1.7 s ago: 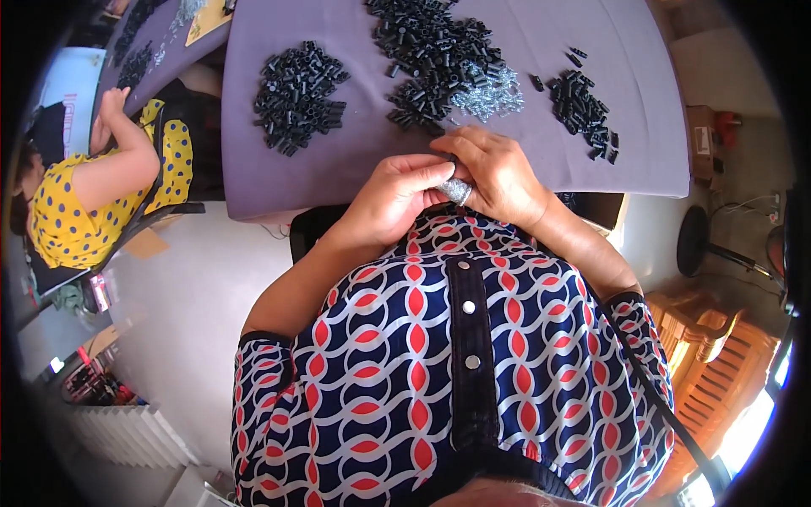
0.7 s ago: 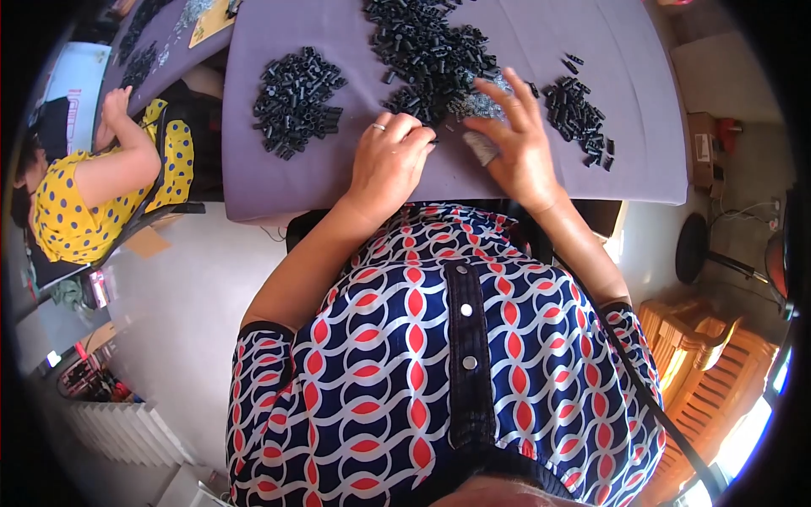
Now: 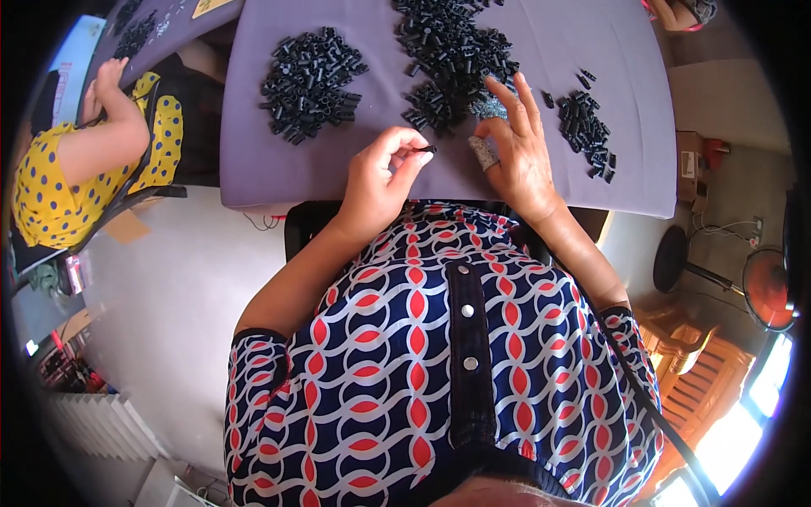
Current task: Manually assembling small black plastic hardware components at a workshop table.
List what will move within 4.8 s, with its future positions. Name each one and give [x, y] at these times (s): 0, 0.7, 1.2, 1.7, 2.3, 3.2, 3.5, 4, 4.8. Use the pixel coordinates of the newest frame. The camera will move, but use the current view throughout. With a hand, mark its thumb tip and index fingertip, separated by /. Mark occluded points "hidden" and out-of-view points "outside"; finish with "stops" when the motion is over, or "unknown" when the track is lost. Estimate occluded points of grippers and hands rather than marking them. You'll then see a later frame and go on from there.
tiny metal spring: hidden hidden hidden hidden hidden hidden hidden [454, 141] [439, 150]
right hand: [493, 145]/[486, 132] [497, 150]/[482, 132] [513, 156]/[493, 132] [501, 166]/[487, 144] [494, 165]/[470, 145] [495, 165]/[476, 142] [498, 153]/[481, 129] [489, 158]/[470, 136] [453, 162]/[447, 147]

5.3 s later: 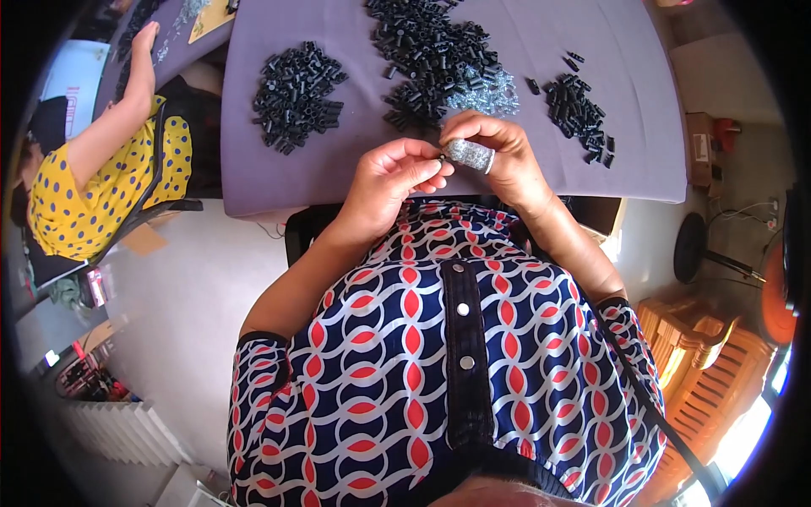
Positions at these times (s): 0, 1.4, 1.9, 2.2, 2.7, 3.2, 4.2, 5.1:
small black plastic piece: [442, 157] [416, 164] [417, 161] [415, 162] [414, 158] [413, 159] [450, 161] [446, 164]
small black plastic housing: hidden hidden hidden hidden hidden [454, 133] [461, 161] [451, 163]
left hand: [428, 161]/[438, 151] [409, 171]/[413, 162] [410, 169]/[413, 158] [409, 168]/[412, 159] [406, 164]/[409, 155] [408, 164]/[411, 156] [440, 166]/[445, 156] [442, 171]/[441, 159]
right hand: [455, 152]/[447, 143] [460, 136]/[448, 120] [443, 137]/[429, 121] [448, 127]/[448, 122] [453, 127]/[440, 110] [457, 143]/[450, 126] [474, 172]/[463, 153] [458, 174]/[452, 163]

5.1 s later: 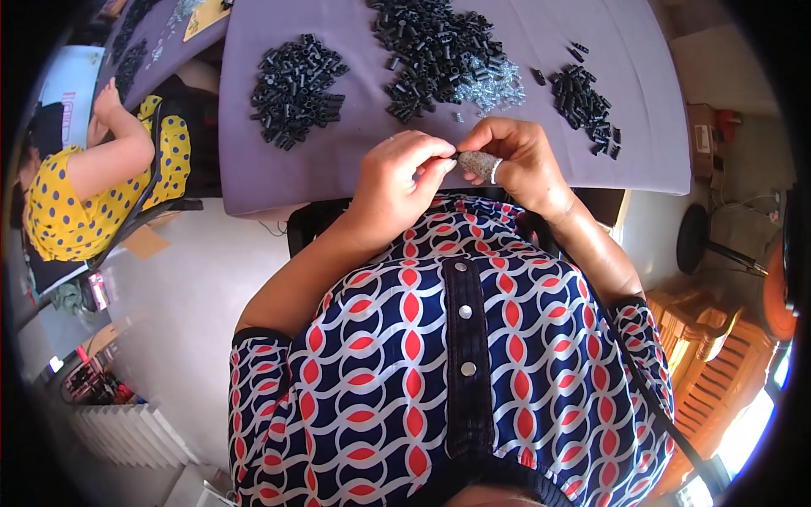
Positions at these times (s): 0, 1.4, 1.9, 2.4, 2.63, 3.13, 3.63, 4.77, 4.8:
left hand: [449, 162]/[447, 151] [442, 141]/[455, 143] [466, 155]/[477, 161] [354, 120]/[352, 106] [391, 130]/[393, 115] [319, 122]/[316, 112] [334, 99]/[331, 90] [463, 131]/[455, 127] [463, 130]/[454, 125]
right hand: [465, 166]/[459, 155] [454, 162]/[448, 122] [458, 181]/[460, 140] [547, 112]/[557, 83] [501, 134]/[475, 114] [493, 128]/[477, 111] [495, 137]/[486, 116] stops

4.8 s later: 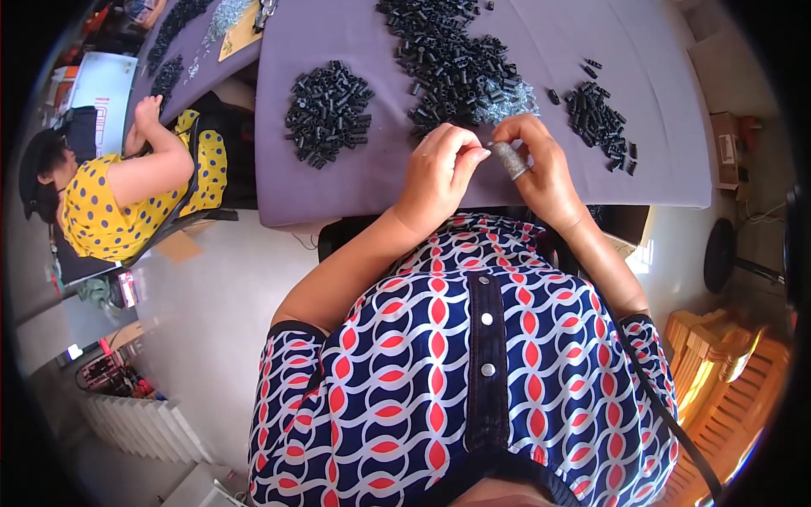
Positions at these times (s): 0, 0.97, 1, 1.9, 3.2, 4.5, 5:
small black plastic piece: hidden hidden hidden [466, 172] [470, 214] [419, 162] [444, 164]
tiny metal spring: hidden [492, 154] [494, 154] [475, 172] hidden hidden hidden
left hand: [481, 152]/[473, 148] [363, 118]/[358, 113] [363, 118]/[358, 113] [464, 180]/[464, 169] [464, 219]/[472, 212] [411, 167]/[417, 159] [438, 170]/[442, 162]
right hand: [508, 153]/[504, 138] [513, 167]/[506, 150] [514, 165]/[506, 149] [495, 184]/[487, 166] [479, 209]/[470, 191] [454, 148]/[453, 140] [463, 168]/[449, 152]

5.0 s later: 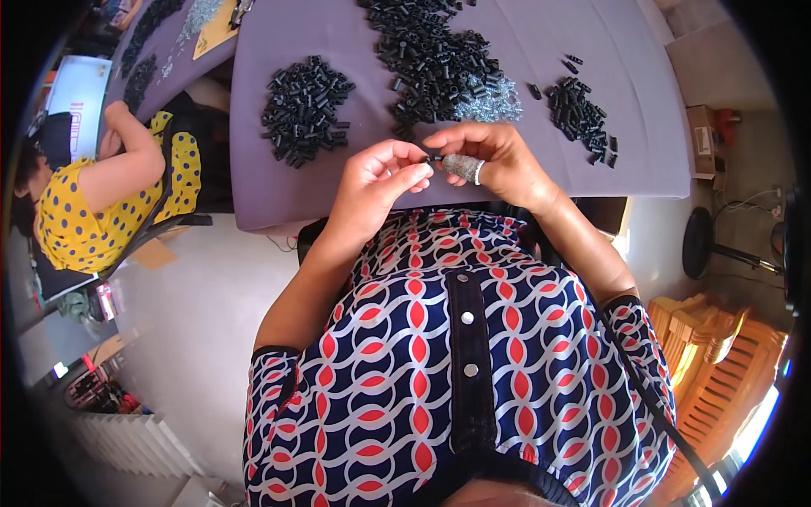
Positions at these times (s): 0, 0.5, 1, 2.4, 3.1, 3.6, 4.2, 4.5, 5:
small black plastic piece: [427, 160] [434, 160] [433, 160] [448, 162] [455, 167] [461, 173] hidden hidden hidden
small black plastic housing: [437, 157] [440, 159] [453, 151] [452, 160] [459, 159] [460, 167] hidden hidden hidden
left hand: [421, 166]/[425, 158] [427, 165]/[433, 156] [429, 168]/[433, 160] [437, 167]/[442, 164] [442, 157]/[452, 159] [449, 171]/[464, 170] [334, 139]/[333, 128] [339, 138]/[339, 130] [343, 150]/[341, 140]
right hand: [447, 163]/[432, 147] [444, 170]/[436, 160] [458, 158]/[447, 148] [464, 176]/[440, 138] [458, 180]/[447, 145] [452, 191]/[445, 154] [552, 123]/[558, 89] [485, 139]/[472, 119] [469, 146]/[453, 133]

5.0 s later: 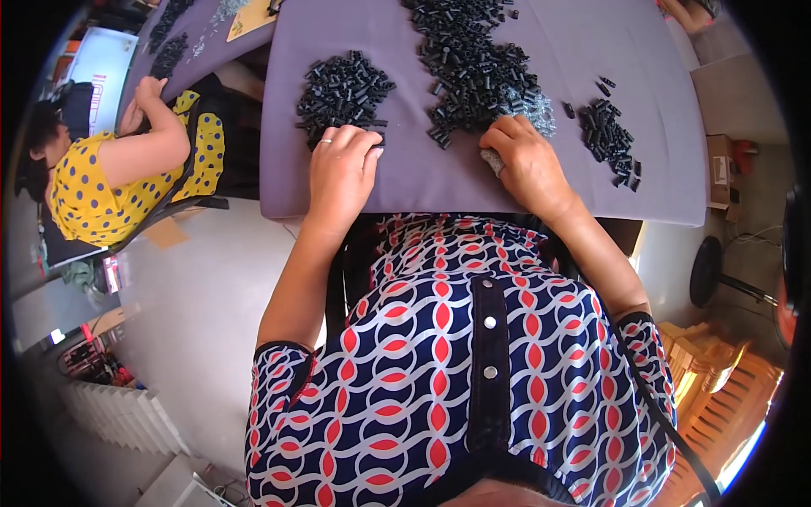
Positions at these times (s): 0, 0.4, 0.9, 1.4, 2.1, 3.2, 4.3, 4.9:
small black plastic piece: [379, 144] [421, 154] [459, 162] [466, 166] [474, 185] [440, 160] [450, 156] [465, 166]
left hand: [377, 148]/[376, 138] [420, 160]/[419, 151] [455, 168]/[463, 159] [453, 165]/[459, 158] [469, 189]/[474, 183] [426, 149]/[439, 165] [437, 148]/[451, 160] [454, 156]/[463, 169]
right hand: [500, 158]/[487, 144] [494, 168]/[487, 157] [489, 181]/[487, 168] [482, 179]/[481, 168] [485, 189]/[480, 181] [484, 143]/[475, 130] [483, 164]/[470, 149] [482, 174]/[476, 161]

